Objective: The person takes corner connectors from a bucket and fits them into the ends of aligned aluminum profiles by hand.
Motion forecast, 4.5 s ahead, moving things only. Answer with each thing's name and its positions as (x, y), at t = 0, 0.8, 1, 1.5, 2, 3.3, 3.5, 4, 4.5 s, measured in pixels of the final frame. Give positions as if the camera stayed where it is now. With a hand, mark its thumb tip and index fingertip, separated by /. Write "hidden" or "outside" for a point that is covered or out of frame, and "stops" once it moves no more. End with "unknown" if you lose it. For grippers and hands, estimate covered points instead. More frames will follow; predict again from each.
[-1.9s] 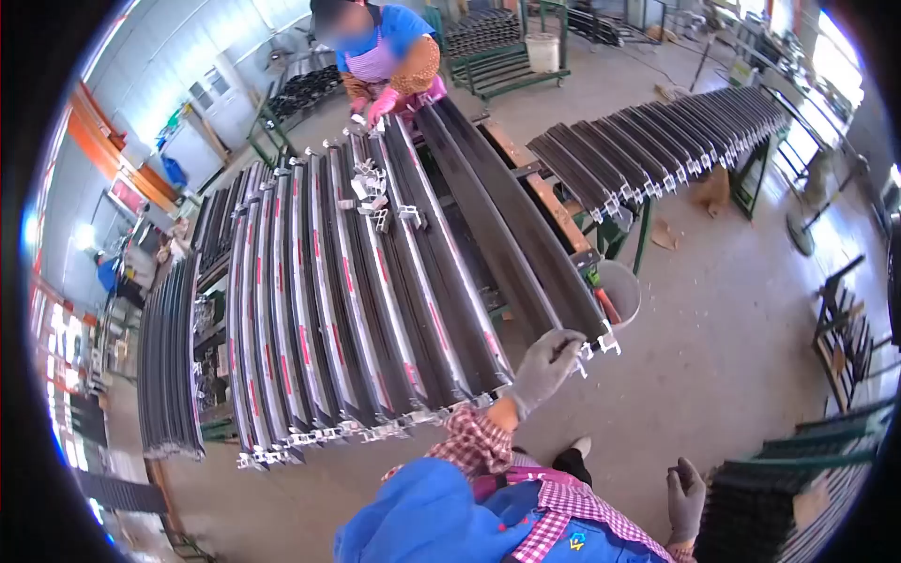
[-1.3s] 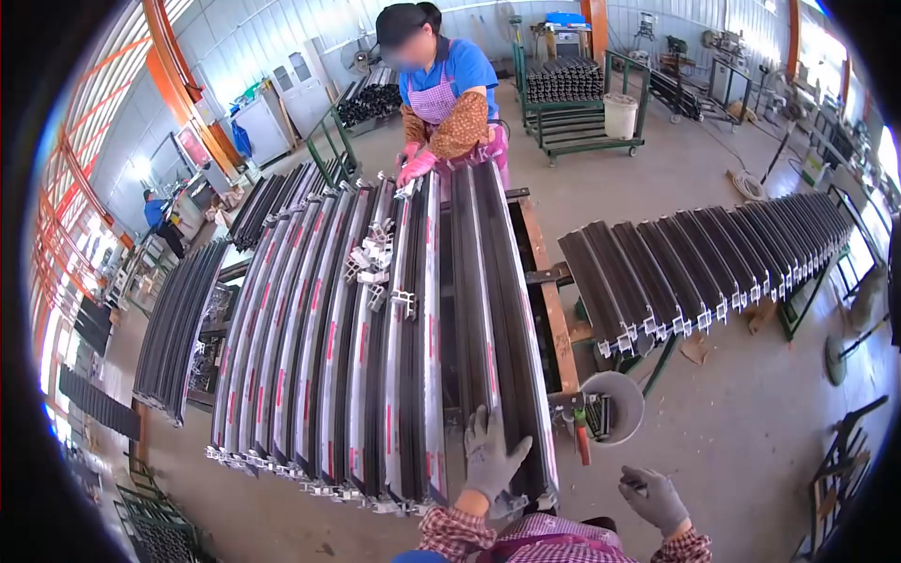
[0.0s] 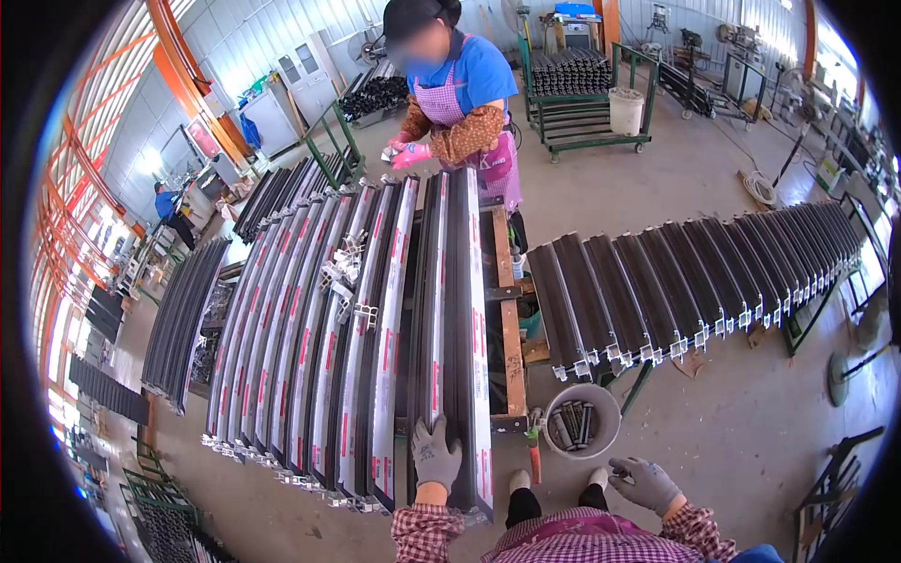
white-bristled hand brush: hidden (632, 410) (627, 385) (640, 409) (595, 367) (615, 369) (606, 344) (607, 356) (636, 336)
long black aluminum profile: (434, 331) (418, 333) (422, 330) (456, 276) (456, 276) (456, 276) (456, 276) (456, 276) hidden
short black aluminum profile: (552, 310) (552, 310) (552, 310) (552, 310) (547, 320) (546, 321) (538, 279) stops
short black aluminum profile: (581, 301) (581, 301) (581, 301) (581, 301) (581, 301) (581, 301) (582, 308) (539, 274) (539, 274)
short black aluminum profile: (612, 296) (612, 296) (612, 296) (612, 296) (612, 296) (612, 296) (612, 296) (588, 300) (629, 273)
short black aluminum profile: (642, 291) (642, 291) (642, 291) (642, 291) (642, 291) (642, 291) (642, 291) (642, 291) (622, 304)
left hand: (455, 442)/(440, 415) (455, 439)/(443, 415) (451, 440)/(442, 417) (494, 387)/(482, 370) (576, 307)/(561, 275) (573, 306)/(565, 282) (606, 287)/(596, 256) (602, 299)/(598, 273) (639, 291)/(629, 260)
right hand: (613, 480)/(613, 466) (640, 391)/(633, 395) (637, 367)/(631, 370) (658, 419)/(643, 418) (600, 383)/(606, 363) (611, 385)/(623, 374) (606, 359)/(619, 346) (597, 371)/(610, 353) (632, 369)/(645, 350)

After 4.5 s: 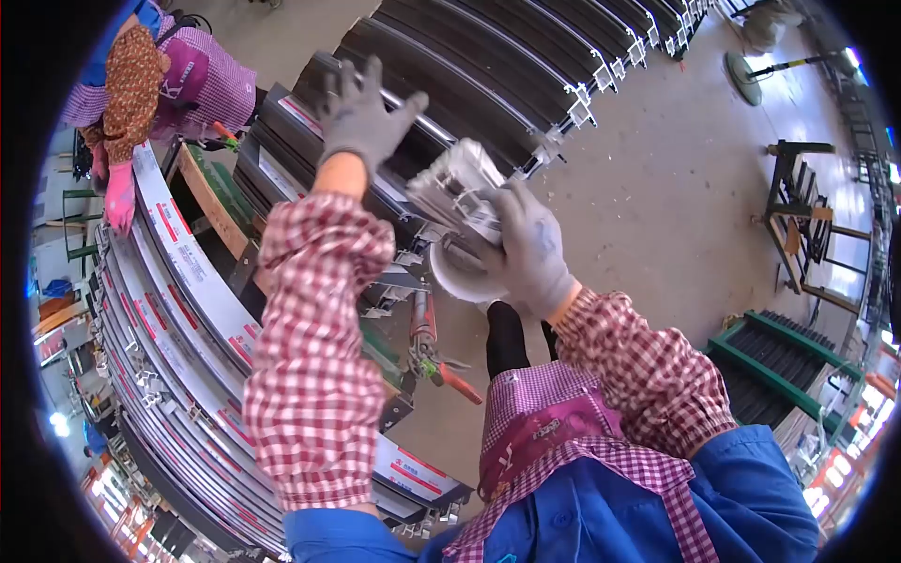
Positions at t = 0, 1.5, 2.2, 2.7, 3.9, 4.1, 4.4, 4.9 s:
white-bristled hand brush: (459, 190) (577, 132) (626, 120) (612, 65) (650, 31) (649, 15) (695, 41) (688, 26)
short black aluminum profile: (401, 141) (425, 125) stops
short black aluminum profile: (443, 99) (467, 77) (452, 90) (443, 102) stops
short black aluminum profile: (486, 68) (486, 68) (486, 68) (475, 43) hidden hidden hidden hidden
left hand: (418, 100)/(371, 61) (504, 31)/outside (511, 40)/outside (550, 12)/outside outside outside outside outside
right hand: (488, 250)/(491, 209) (590, 171)/(593, 135) (629, 151)/(638, 126) (617, 96)/(628, 77) (657, 49)/(665, 44) (663, 45)/(672, 39) (699, 54)/(705, 48) (703, 42)/(696, 36)

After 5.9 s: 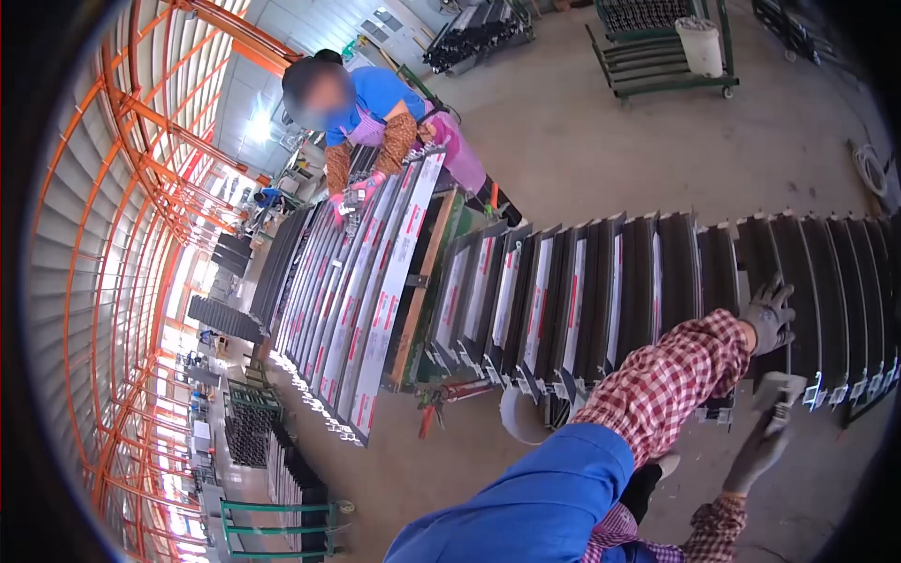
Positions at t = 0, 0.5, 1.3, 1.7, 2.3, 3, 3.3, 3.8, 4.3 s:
white-bristled hand brush: (777, 398) (777, 414) (854, 401) (864, 377) (857, 382) (837, 388) (793, 408) (778, 381) (751, 415)
short black aluminum profile: (763, 289) (677, 326) stops
short black aluminum profile: (797, 296) (794, 296) (827, 311) (817, 303) (826, 298) (810, 320) (784, 319) (760, 308) (755, 315)
short black aluminum profile: hidden hidden (856, 305) (856, 305) (834, 294) (774, 317) stops
left hand: (789, 338)/(788, 319) (819, 348)/(826, 323) (852, 325)/(856, 309) (838, 329)/(835, 316) (865, 325)/(870, 306) (835, 293)/(834, 253) (807, 318)/(807, 274) (752, 328)/(793, 274) (756, 328)/(789, 265)
right hand: (767, 417)/(781, 410) (780, 425)/(791, 420) (846, 415)/(857, 411) (858, 391)/(863, 394) (853, 394)/(859, 397) (825, 423)/(846, 396) (776, 440)/(793, 411) (766, 417)/(789, 391) (736, 443)/(754, 420)

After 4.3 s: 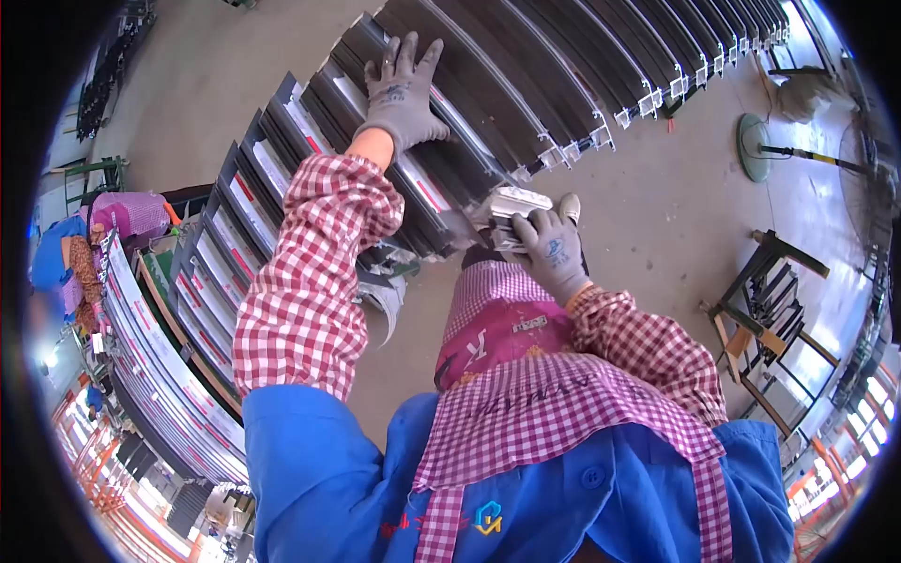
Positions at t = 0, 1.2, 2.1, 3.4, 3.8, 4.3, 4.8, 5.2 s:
white-bristled hand brush: (510, 217) (697, 133) (700, 74) (734, 111) (745, 69) (778, 41) (731, 68) (753, 41)
short black aluminum profile: (429, 120) (543, 71) hidden hidden hidden hidden hidden hidden
short black aluminum profile: (528, 77) (565, 40) (658, 41) hidden hidden hidden hidden hidden
short black aluminum profile: hidden (635, 15) (634, 14) (624, 47) hidden hidden hidden hidden
short black aluminum profile: hidden hidden (676, 0) (633, 17) (624, 24) (624, 24) hidden hidden
left hand: (441, 132)/(438, 40) (614, 40)/(598, 1) (650, 23)/outside (672, 8)/outside (692, 6)/outside outside outside outside
right hand: (516, 252)/(516, 220) (699, 138)/(702, 128) (698, 102)/(709, 80) (729, 113)/(736, 108) (745, 77)/(751, 69) (777, 49)/(783, 44) (735, 74)/(739, 74) (752, 47)/(757, 45)

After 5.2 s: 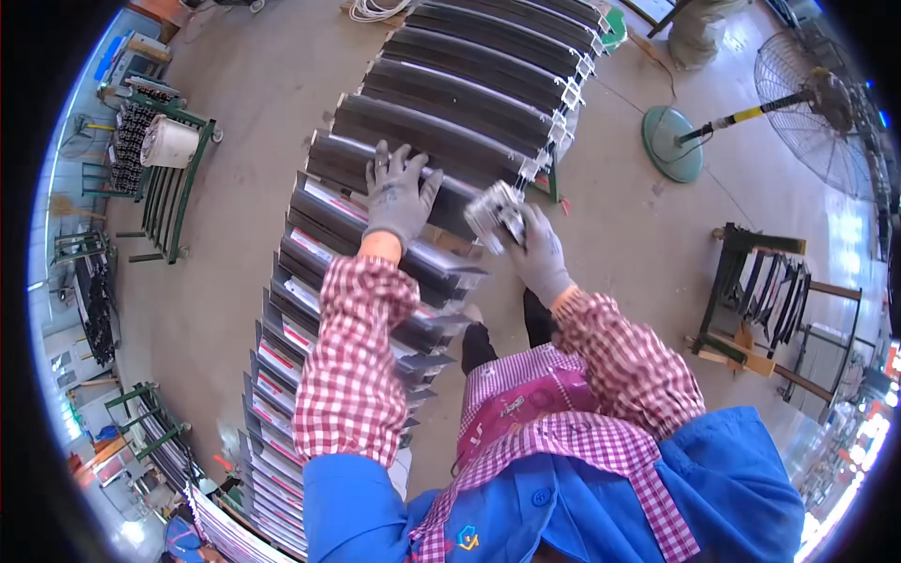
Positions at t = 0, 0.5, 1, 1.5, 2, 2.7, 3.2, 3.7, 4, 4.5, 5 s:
white-bristled hand brush: (496, 217) (556, 200) (514, 168) (533, 151) (553, 133) (557, 147) (586, 96) (616, 49) (596, 67) (620, 3) (600, 36)
short black aluminum profile: (401, 180) (418, 188) hidden hidden hidden hidden hidden hidden hidden hidden hidden
short black aluminum profile: (429, 141) (429, 141) (396, 151) (412, 146) (429, 140) (429, 140) hidden hidden hidden hidden hidden
short black aluminum profile: (453, 101) (453, 101) (454, 101) (455, 101) (455, 101) (453, 149) (453, 149) hidden hidden hidden hidden
short black aluminum profile: hidden (477, 71) (477, 71) (477, 71) (477, 71) (471, 101) (486, 107) (486, 107) hidden hidden hidden
short black aluminum profile: hidden (523, 29) (523, 29) (523, 29) (523, 29) (523, 29) (514, 51) (512, 60) (515, 66) (515, 66) hidden
short black aluminum profile: hidden hidden hidden hidden (534, 14) (534, 14) (534, 14) (534, 14) (513, 30) (515, 43) (482, 51)
left hand: (438, 175)/(422, 159) (425, 166)/(414, 167) (436, 118)/(429, 123) (466, 105)/(459, 113) (495, 88)/(472, 73) (487, 92)/(473, 83) (512, 60)/(497, 45) (511, 48)/(494, 40) (526, 31)/(513, 18) (536, 2)/(518, 3) (542, 3)/outside
right hand: (495, 236)/(507, 214) (562, 209)/(569, 186) (529, 152)/(526, 136) (555, 185)/(541, 178) (560, 146)/(568, 128) (566, 162)/(571, 143) (586, 96)/(592, 88) (618, 55)/(626, 51) (596, 74)/(600, 61) (629, 23)/outside (608, 58)/(600, 34)

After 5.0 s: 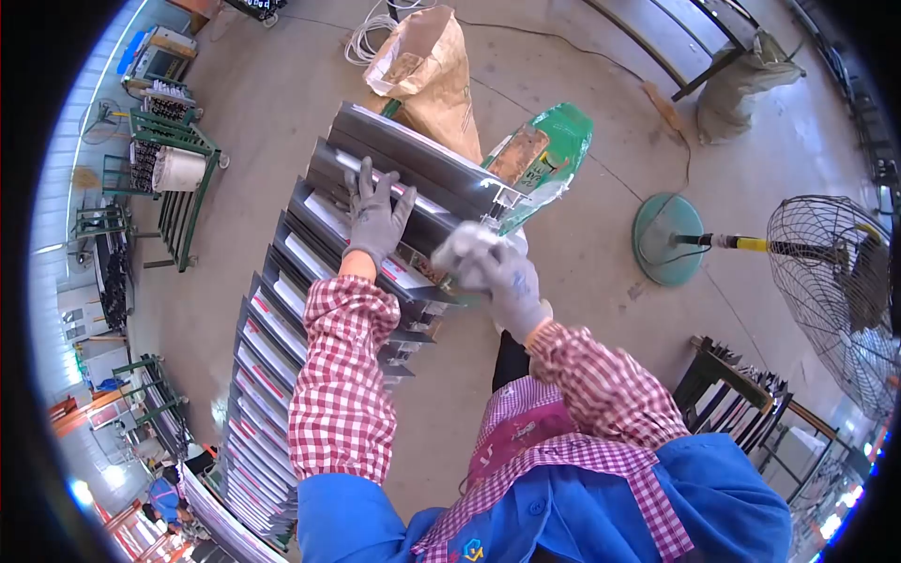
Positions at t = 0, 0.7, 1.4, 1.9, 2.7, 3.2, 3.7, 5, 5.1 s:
white-bristled hand brush: (472, 253) (488, 191) (679, 54) outside outside (286, 74) (315, 101) (279, 164) (248, 195)
short black aluminum profile: (394, 194) (396, 221) (396, 221) (396, 221) (396, 221) (396, 221) (396, 221) (402, 213) (397, 213)
short black aluminum profile: (420, 158) (411, 154) (412, 142) (400, 140) (380, 129) (378, 129) (383, 134) (347, 144) (347, 144)
left hand: (412, 193)/(394, 174) (447, 143)/(425, 119) (426, 140)/(402, 108) (416, 134)/(371, 128) (387, 121)/(365, 139) (381, 107)/(374, 130) (383, 107)/(380, 127) (333, 168)/(340, 188) (318, 188)/(328, 209)
right hand: (474, 288)/(467, 256) (490, 212)/(504, 184) (704, 54)/(685, 46) outside outside (276, 70)/(277, 86) (314, 89)/(308, 108) (277, 160)/(273, 180) (247, 185)/(241, 207)

